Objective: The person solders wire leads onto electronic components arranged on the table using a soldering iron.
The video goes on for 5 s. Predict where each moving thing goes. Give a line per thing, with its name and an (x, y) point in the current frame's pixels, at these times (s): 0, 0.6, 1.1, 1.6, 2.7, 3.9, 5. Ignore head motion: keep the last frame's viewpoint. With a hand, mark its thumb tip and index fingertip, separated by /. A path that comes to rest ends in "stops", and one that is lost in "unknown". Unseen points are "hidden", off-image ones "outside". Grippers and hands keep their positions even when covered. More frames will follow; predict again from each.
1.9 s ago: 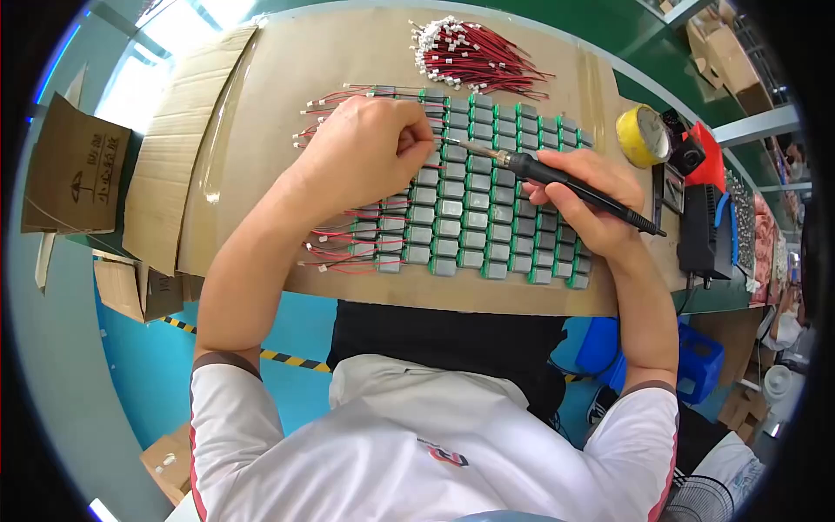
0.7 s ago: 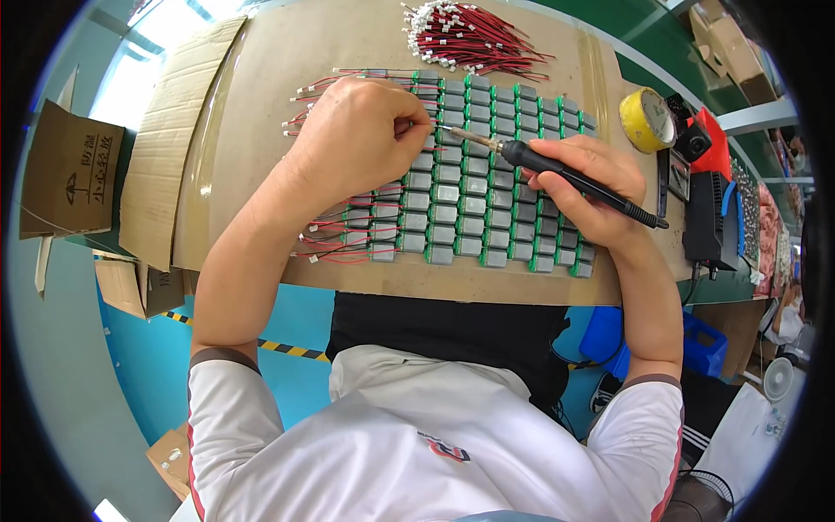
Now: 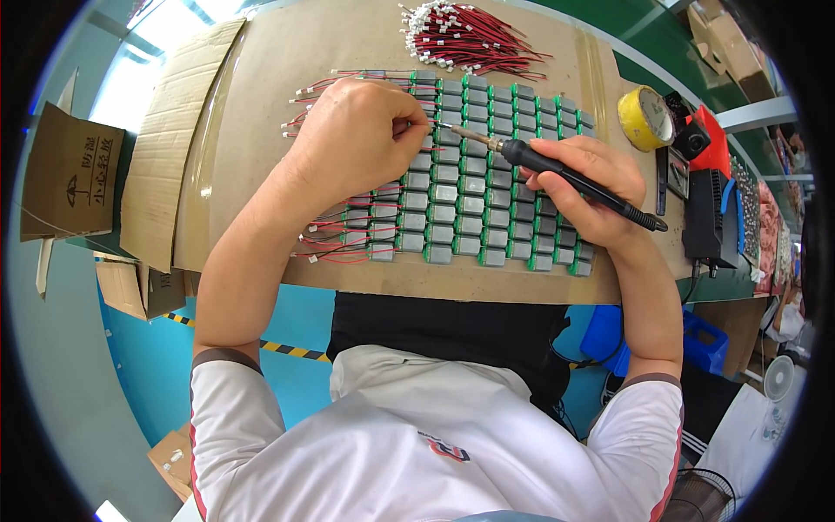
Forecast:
black soldering iron: (548, 167) (552, 168) (557, 166) hidden (555, 175) (552, 175) (592, 57)

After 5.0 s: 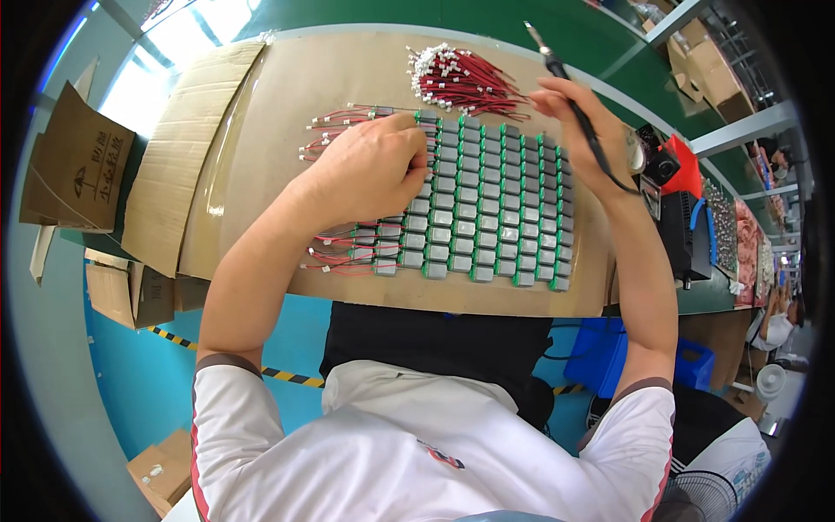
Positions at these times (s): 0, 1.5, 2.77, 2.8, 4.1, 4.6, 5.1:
black soldering iron: (570, 99) (515, 110) (525, 164) (529, 164) (530, 211) stops
red and black wire lead: hidden (451, 119) (410, 169) (408, 171) (401, 175) stops
left hand: (419, 170)/(409, 164) (436, 124)/(436, 95) (424, 181)/(417, 176) (421, 183)/(414, 178) (417, 177)/(404, 174) stops
right hand: (550, 102)/(541, 79) (489, 125)/(486, 104) (499, 176)/(499, 131) (506, 182)/(507, 133) (523, 221)/(520, 191) stops

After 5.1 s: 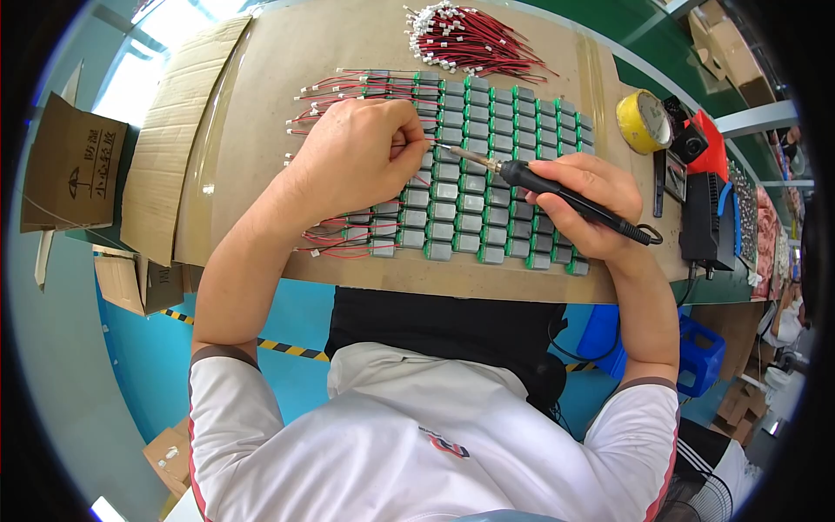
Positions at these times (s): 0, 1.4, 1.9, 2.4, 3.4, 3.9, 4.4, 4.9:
left hand: (419, 146)/(405, 140) (420, 146)/(407, 141) (417, 155)/(411, 137) (416, 168)/(405, 156) (417, 156)/(406, 145) stops

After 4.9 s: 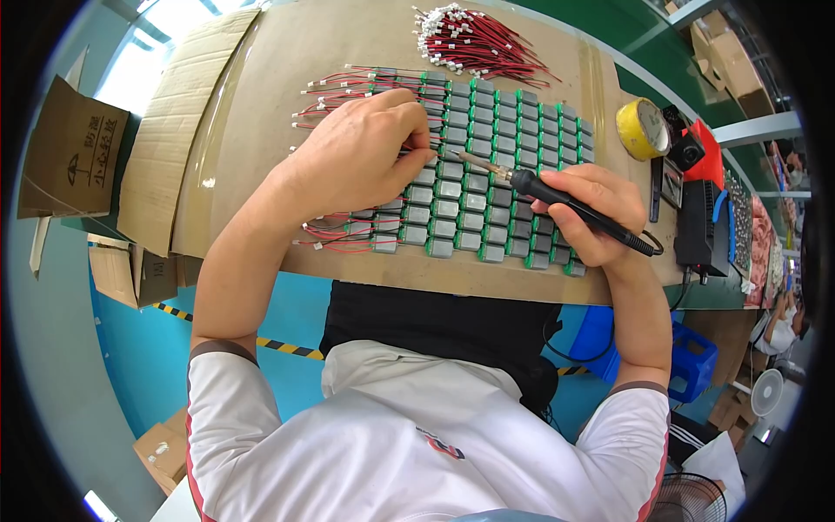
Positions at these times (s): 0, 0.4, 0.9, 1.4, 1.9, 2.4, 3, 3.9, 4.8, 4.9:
black soldering iron: (556, 198) (586, 160) (576, 73) (600, 81) (557, 143) (561, 146) (572, 145) (558, 199) (545, 203) (547, 204)
red and black wire lead: hidden hidden hidden (551, 70) (513, 140) (504, 157) (504, 153) (396, 154) stops
left hand: (422, 153)/(409, 143) (425, 154)/(411, 143) (429, 153)/(420, 140) (432, 156)/(419, 124) (494, 155)/(506, 139) (488, 166)/(500, 155) (491, 162)/(492, 150) (409, 157)/(403, 149) stops
right hand: (547, 207)/(544, 174) (572, 166)/(574, 128) (558, 72)/(551, 55) (577, 90)/(575, 65) (530, 161)/(529, 132) (524, 169)/(530, 133) (523, 168)/(536, 126) (543, 206)/(539, 172) (538, 215)/(535, 181) (538, 215)/(536, 181)

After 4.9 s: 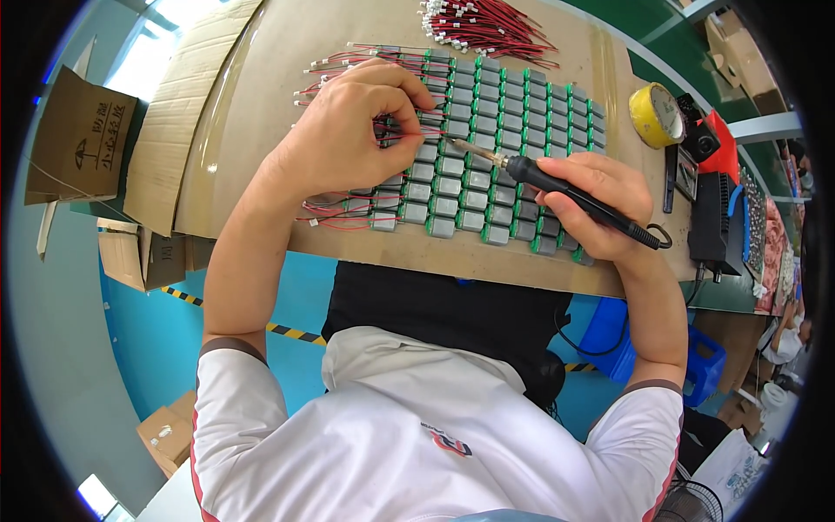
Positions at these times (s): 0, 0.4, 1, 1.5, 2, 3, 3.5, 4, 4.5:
black soldering iron: (553, 185) (551, 186) (568, 165) (491, 115) (484, 120) (550, 198) (546, 201) (546, 201) (587, 160)
left hand: (405, 136)/(401, 130) (406, 136)/(401, 131) (407, 136)/(401, 130) (410, 138)/(405, 134) (422, 137)/(418, 125) (408, 145)/(406, 137) stops
right hand: (544, 197)/(541, 161) (546, 198)/(541, 163) (553, 178)/(552, 132) (465, 136)/(454, 109) (460, 136)/(447, 111) (542, 212)/(541, 174) (539, 214)/(538, 178) (541, 213)/(541, 178) (569, 169)/(570, 122)

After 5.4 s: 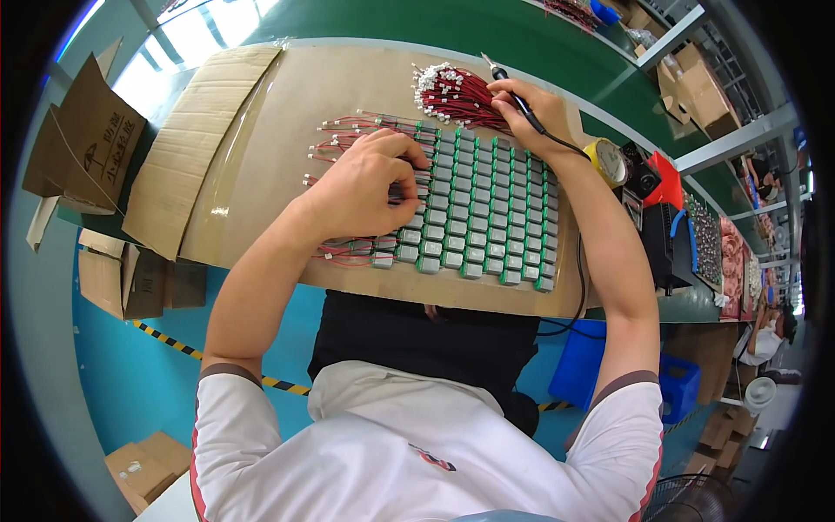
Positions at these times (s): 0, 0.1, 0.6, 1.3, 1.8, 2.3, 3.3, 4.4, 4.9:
black soldering iron: (517, 99) (524, 95) (529, 162) (498, 187) (489, 191) (487, 190) (513, 241) stops
red and black wire lead: hidden (487, 106) (486, 158) (437, 190) (427, 199) (428, 193) (389, 199) stops
left hand: (406, 204)/(401, 199) (406, 204)/(401, 198) (404, 196)/(406, 187) (421, 199)/(429, 187) (421, 213)/(431, 196) (420, 206)/(425, 193) (398, 204)/(396, 199) stops
right hand: (499, 101)/(492, 85) (503, 99)/(498, 83) (505, 174)/(501, 150) (465, 204)/(465, 173) (464, 208)/(456, 179) (465, 203)/(457, 177) (510, 250)/(508, 221) stops

